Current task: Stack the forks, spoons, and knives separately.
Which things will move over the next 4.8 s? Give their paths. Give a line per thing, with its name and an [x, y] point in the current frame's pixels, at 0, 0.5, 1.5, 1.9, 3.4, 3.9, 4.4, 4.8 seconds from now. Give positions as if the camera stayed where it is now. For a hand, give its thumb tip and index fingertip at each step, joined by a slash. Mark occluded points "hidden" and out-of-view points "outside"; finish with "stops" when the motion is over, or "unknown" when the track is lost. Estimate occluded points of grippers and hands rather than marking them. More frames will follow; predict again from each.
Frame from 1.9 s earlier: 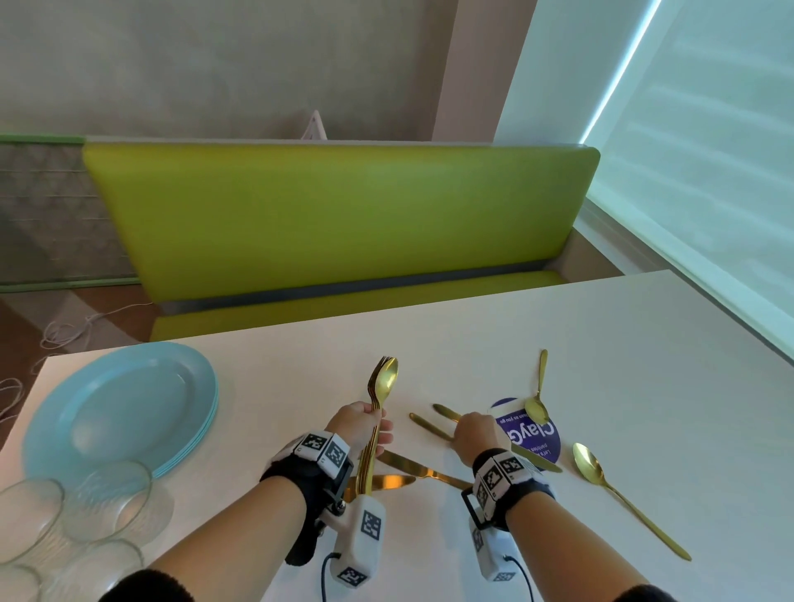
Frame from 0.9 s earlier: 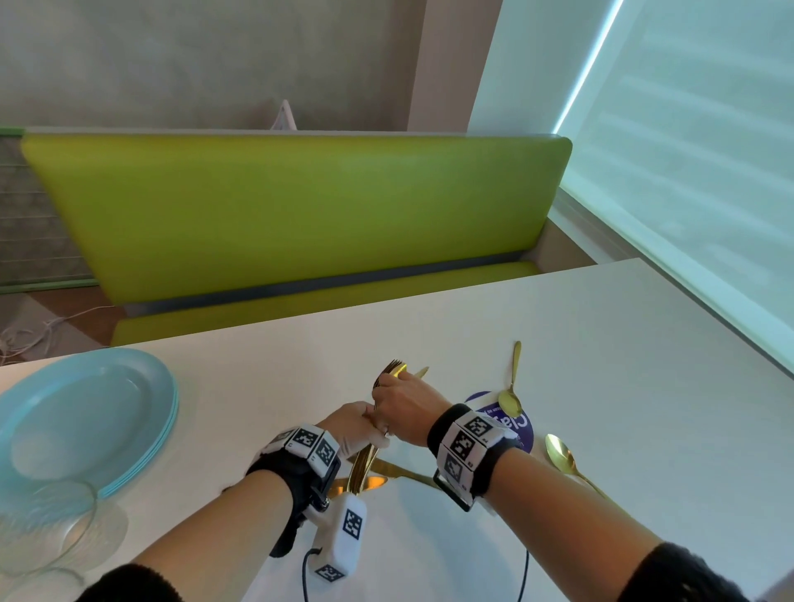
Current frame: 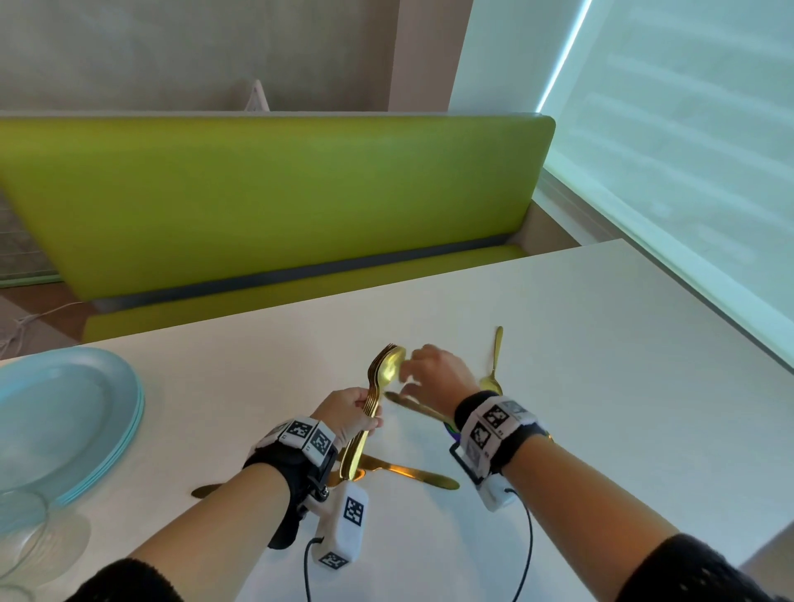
bunch of gold forks and spoons: [370, 410] [351, 409] [359, 402] [391, 418] [448, 450] [410, 514] outside outside
gold spoon: [495, 361] [495, 366] [425, 345] [409, 412] hidden hidden hidden hidden
gold spoon: [571, 471] [571, 471] [571, 471] [571, 471] [547, 462] [429, 551] hidden hidden
left hand: [377, 428]/[383, 412] [361, 401]/[364, 400] [367, 394]/[372, 393] [406, 416]/[409, 410] [462, 463]/[465, 447] [426, 546]/[426, 502] outside outside
right hand: [396, 387]/[397, 378] [496, 374]/[490, 351] [421, 345]/[420, 347] [406, 408]/[408, 415] [549, 466]/[545, 470] [427, 532]/[430, 544] outside outside

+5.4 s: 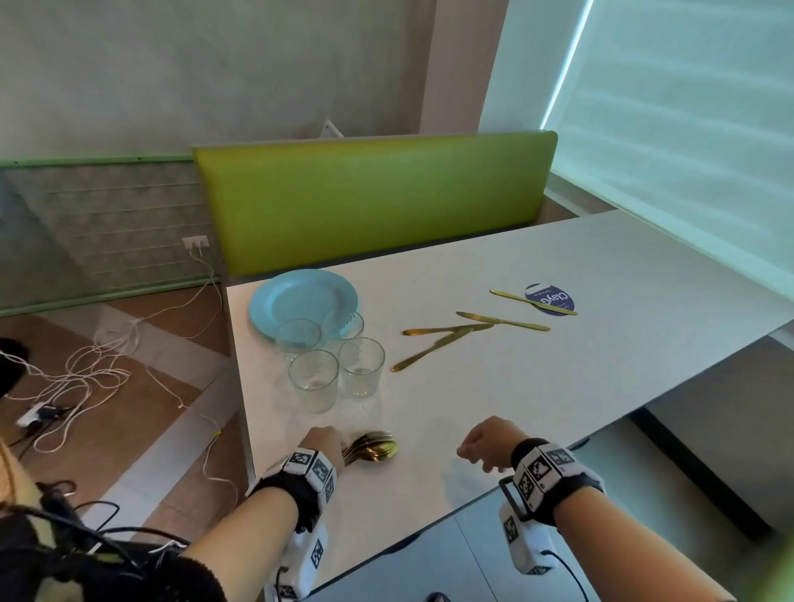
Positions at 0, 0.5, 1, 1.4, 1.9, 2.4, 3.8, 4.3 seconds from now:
bunch of gold forks and spoons: [347, 454] [337, 451] [366, 455] [366, 455] hidden hidden hidden hidden
gold knife: [533, 303] [533, 303] [533, 303] [533, 303] [533, 303] [521, 299] [488, 295] [461, 295]
left hand: [331, 457]/[343, 463] [339, 470]/[332, 440] [370, 426]/[363, 405] [457, 357]/[450, 349] [465, 314]/[464, 311] [459, 308]/[455, 309] [468, 308]/[465, 307] [457, 295]/[464, 299]
right hand: [461, 448]/[465, 454] [468, 457]/[472, 462] [475, 432]/[481, 437] [506, 382]/[511, 387] [543, 313]/[542, 317] [529, 300]/[524, 302] [488, 338]/[478, 323] [523, 318]/[516, 323]

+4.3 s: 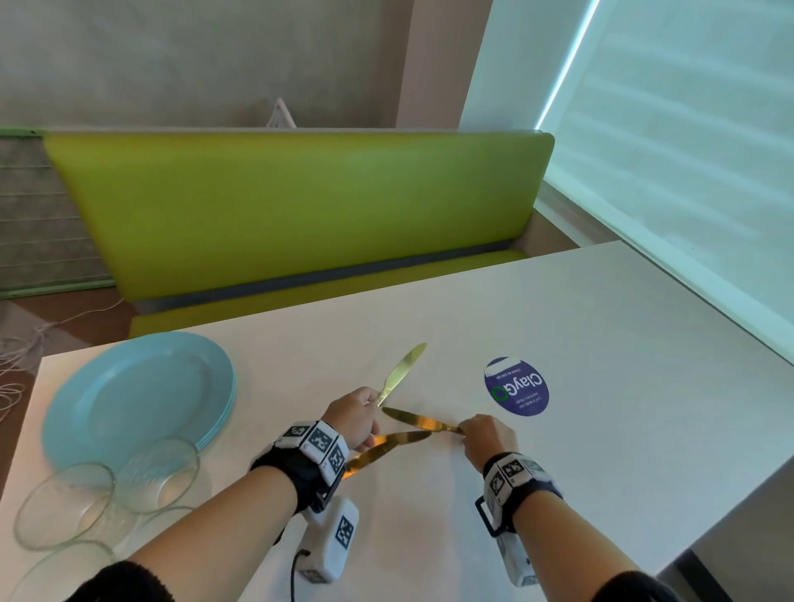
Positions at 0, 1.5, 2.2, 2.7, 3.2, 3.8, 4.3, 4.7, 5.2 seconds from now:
gold knife: [381, 397] [355, 448] [310, 420] [323, 440] [342, 448] [323, 429] [288, 413] [286, 411] [296, 438]
gold knife: [447, 427] [346, 469] [320, 419] [332, 439] hidden hidden hidden hidden hidden
gold knife: [357, 463] hidden [344, 486] [370, 521] [371, 464] [336, 430] hidden hidden hidden
gold knife: [378, 439] [378, 439] [378, 439] [378, 439] [378, 439] [378, 439] [366, 441] [368, 448] [395, 487]
left hand: [373, 401]/[385, 403] [354, 455]/[359, 465] [314, 425]/[316, 435] [324, 447]/[329, 461] [341, 456]/[344, 465] [326, 451]/[331, 446] [280, 429]/[298, 421] [273, 428]/[295, 417] [284, 455]/[306, 443]
right hand: [472, 429]/[464, 429] [344, 511]/[350, 528] [326, 479]/[335, 491] [356, 523]/[354, 526] [364, 467]/[360, 486] [322, 440]/[322, 456] [335, 424]/[341, 459] [342, 443]/[338, 453] [365, 491]/[368, 496]

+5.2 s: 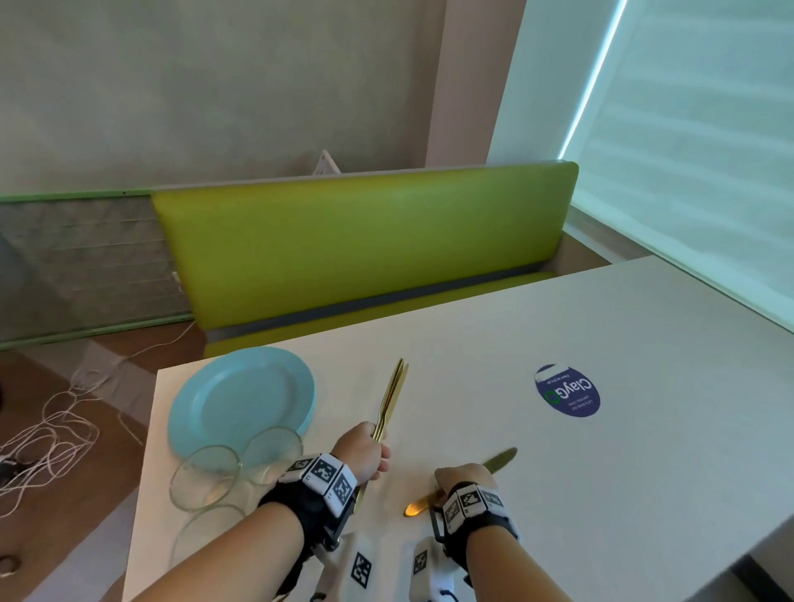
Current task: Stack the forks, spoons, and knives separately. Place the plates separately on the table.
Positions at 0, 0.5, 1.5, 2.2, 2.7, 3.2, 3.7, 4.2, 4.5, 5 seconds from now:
gold knife: [380, 428] [383, 456] [442, 522] outside outside outside outside stops
gold knife: [462, 483] [463, 510] [459, 555] hidden hidden hidden hidden hidden hidden hidden
left hand: [371, 442]/[387, 434] [373, 474]/[391, 468] [440, 555]/[462, 561] outside outside outside outside outside [223, 450]/[224, 430] [180, 390]/[174, 376]
right hand: [438, 483]/[439, 489] [453, 490]/[459, 489] [462, 570]/[461, 566] outside outside outside outside outside [353, 531]/[358, 537] [327, 385]/[339, 394]

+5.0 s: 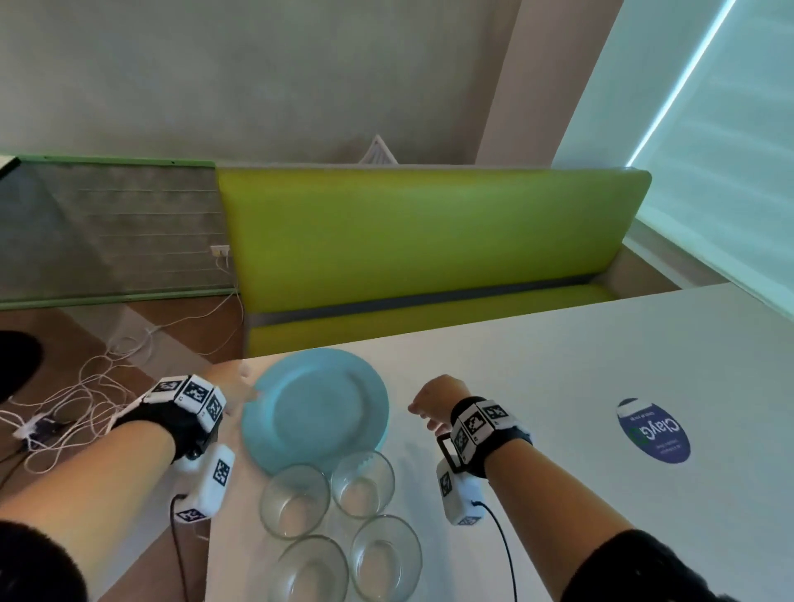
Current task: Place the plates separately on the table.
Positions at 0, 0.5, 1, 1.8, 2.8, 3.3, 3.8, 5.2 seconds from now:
light blue plate: [315, 411] [316, 413] [327, 362] [580, 562] [763, 505] [695, 578] [616, 590] outside
light blue plate: hidden hidden hidden hidden [642, 482] [517, 430] [499, 441] [534, 465]
stack of light blue plates: [315, 415] [316, 418] [327, 367] [573, 584] [642, 492] [517, 439] [499, 449] [534, 474]
left hand: [258, 394]/[248, 376] [251, 422]/[252, 396] [265, 369]/[258, 336] [476, 520]/[466, 521] [601, 424]/[580, 441] [467, 394]/[435, 390] [441, 401]/[421, 401] [474, 419]/[454, 420]
right hand: [410, 404]/[418, 412] [373, 406]/[381, 393] [392, 361]/[397, 343] outside outside outside outside outside

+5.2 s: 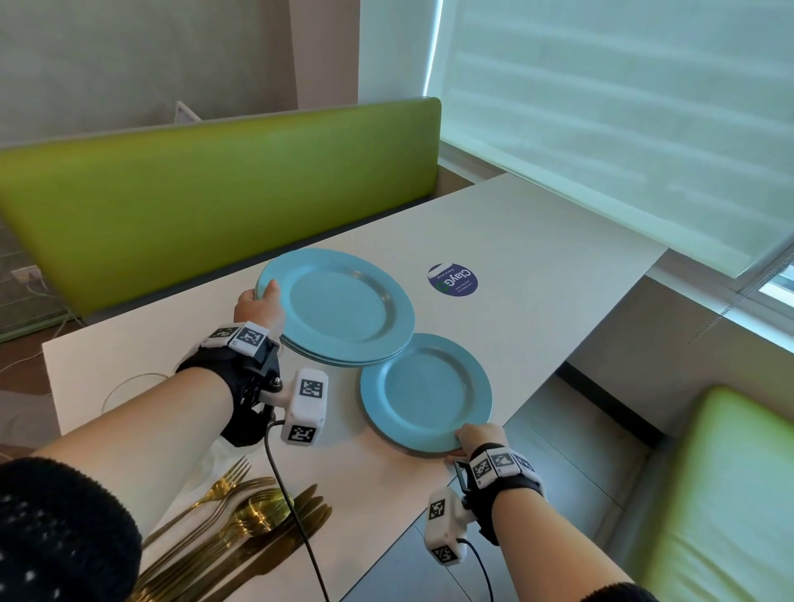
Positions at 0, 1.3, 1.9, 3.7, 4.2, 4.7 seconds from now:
light blue plate: [335, 304] [423, 285] [497, 271] hidden hidden [526, 312]
stack of light blue plates: [335, 309] [422, 292] [456, 264] [432, 239] stops
left hand: [271, 280]/[267, 295] [366, 247]/[366, 265] [412, 229]/[408, 248] [391, 212]/[383, 227] stops
right hand: [461, 435]/[461, 436] [487, 286]/[482, 308] [544, 269]/[539, 282] unknown

